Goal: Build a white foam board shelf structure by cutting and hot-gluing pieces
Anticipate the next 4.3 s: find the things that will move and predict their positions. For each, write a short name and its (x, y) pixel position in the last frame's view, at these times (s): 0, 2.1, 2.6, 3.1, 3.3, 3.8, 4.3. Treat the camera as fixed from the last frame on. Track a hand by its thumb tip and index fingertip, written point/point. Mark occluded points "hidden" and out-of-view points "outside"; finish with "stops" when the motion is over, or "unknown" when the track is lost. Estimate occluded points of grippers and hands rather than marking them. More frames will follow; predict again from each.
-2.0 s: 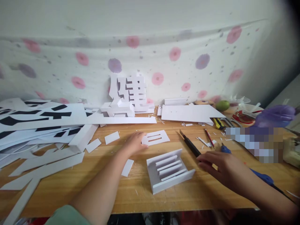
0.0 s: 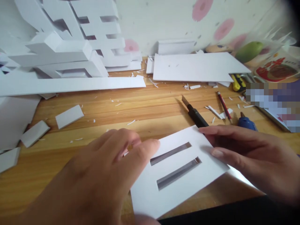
white foam panel with two slots: (176, 167) (172, 173) (173, 173) (172, 173) (172, 172) (171, 171) (165, 165)
right hand: (209, 150)/(201, 133) (200, 151)/(191, 136) (200, 153)/(191, 136) (199, 151)/(191, 136) (199, 151)/(190, 135) (199, 151)/(190, 136) (200, 151)/(187, 132)

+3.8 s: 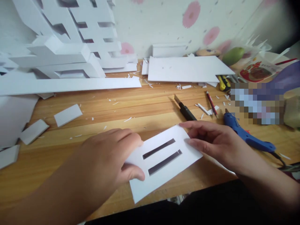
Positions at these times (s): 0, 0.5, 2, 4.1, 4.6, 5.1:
white foam panel with two slots: (163, 159) (147, 145) (143, 111) stops
small white foam rectangle: (68, 115) (68, 115) (68, 115) (72, 120) (99, 117) (159, 110)
right hand: (186, 140)/(179, 129) (187, 140)/(177, 125) (195, 160)/(190, 147) (53, 128)/(58, 121) unknown

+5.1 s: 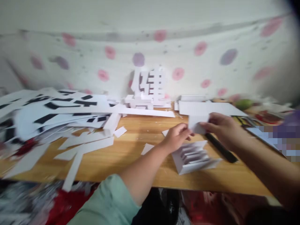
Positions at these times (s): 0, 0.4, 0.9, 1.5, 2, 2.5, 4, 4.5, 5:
small white foam rectangle: (198, 124) (194, 127) (179, 118) (179, 120) (185, 127) (184, 129) (187, 130) (188, 129) (183, 124)
black utility knife: (220, 148) (220, 148) (220, 148) (219, 144) (218, 139) (220, 146) (239, 146) (245, 145) (234, 145)
left hand: (195, 130)/(193, 132) (192, 129)/(190, 133) (183, 119)/(181, 116) (181, 116)/(182, 120) (188, 123)/(188, 132) (192, 129)/(190, 136) (192, 130)/(192, 136) (194, 129)/(193, 135) (183, 120)/(184, 126)
right hand: (199, 122)/(203, 126) (204, 124)/(204, 125) (211, 125)/(209, 123) (213, 138)/(210, 133) (210, 138)/(202, 137) (210, 143)/(198, 142) (220, 137)/(206, 146) (222, 138)/(202, 143) (209, 130)/(209, 137)

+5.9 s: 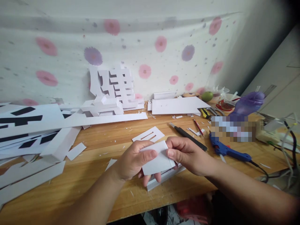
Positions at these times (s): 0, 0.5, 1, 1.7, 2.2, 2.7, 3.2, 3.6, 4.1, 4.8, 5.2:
small white foam rectangle: (156, 157) (153, 159) (125, 126) (139, 126) (139, 126) (139, 126) (139, 126) (139, 126) (134, 127) (131, 128) (152, 124)
narrow white foam strip: hidden (166, 155) (182, 133) (175, 127) (175, 144) (179, 147) (174, 155) (173, 158) (180, 150) (170, 140) (170, 140)
left hand: (159, 151)/(163, 160) (157, 152)/(160, 160) (130, 123)/(129, 126) (175, 134)/(171, 136) (173, 151)/(168, 156) (166, 143)/(169, 147) (167, 154)/(168, 161) (166, 155)/(165, 164) (144, 130)/(146, 131) (133, 132)/(128, 128) (143, 132)/(146, 118)
right hand: (168, 152)/(173, 159) (164, 154)/(168, 160) (182, 130)/(181, 137) (179, 121)/(174, 116) (182, 145)/(177, 142) (190, 150)/(186, 150) (182, 158)/(180, 161) (181, 159)/(179, 162) (187, 147)/(186, 148) (181, 137)/(179, 138) (175, 134)/(170, 128)

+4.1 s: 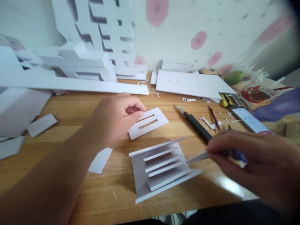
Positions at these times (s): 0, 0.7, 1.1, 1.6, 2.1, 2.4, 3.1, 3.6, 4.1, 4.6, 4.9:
small white foam rectangle: (124, 105) (122, 104) (159, 107) hidden (179, 116) hidden hidden hidden hidden hidden hidden
black utility knife: (197, 126) (197, 126) (197, 126) (197, 126) (194, 120) (203, 118) (221, 174) (230, 184) (227, 173) (217, 149) (206, 124)
narrow white foam strip: (197, 157) (180, 134) stops
left hand: (141, 112)/(144, 114) (125, 109)/(120, 103) (138, 116)/(148, 93) (181, 161)/(185, 131) (163, 117)/(166, 107) (162, 121)/(171, 120) (193, 173)/(180, 135) unknown
right hand: (209, 153)/(207, 156) (193, 130)/(189, 130) (196, 132)/(185, 117) (203, 160)/(192, 163) (193, 127)/(195, 121) (198, 123)/(195, 121) unknown

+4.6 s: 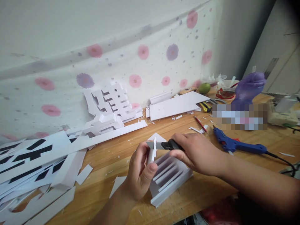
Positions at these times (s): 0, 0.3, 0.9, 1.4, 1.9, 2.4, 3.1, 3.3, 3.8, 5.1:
small white foam rectangle: (153, 152) (153, 155) (147, 150) (153, 151) (153, 152) (154, 152) (143, 151) (146, 150) (152, 154) (146, 151)
black utility knife: (178, 146) (178, 134) (178, 140) (176, 152) (176, 153) (178, 147) (178, 132) (178, 140) (176, 148) (178, 139)
left hand: (154, 163)/(157, 151) (151, 168)/(156, 148) (139, 153)/(159, 145) (155, 164)/(159, 145) (156, 166)/(158, 147) (157, 167)/(159, 149) (130, 147)/(159, 147) (135, 151)/(160, 150) (154, 166)/(160, 151) (132, 153)/(160, 149)
right hand: (168, 153)/(176, 148) (170, 135)/(178, 137) (168, 142)/(179, 147) (166, 161)/(178, 159) (168, 163)/(178, 159) (166, 153)/(175, 149) (170, 132)/(178, 139) (167, 142)/(177, 147) (164, 156)/(178, 153) (170, 140)/(180, 145)

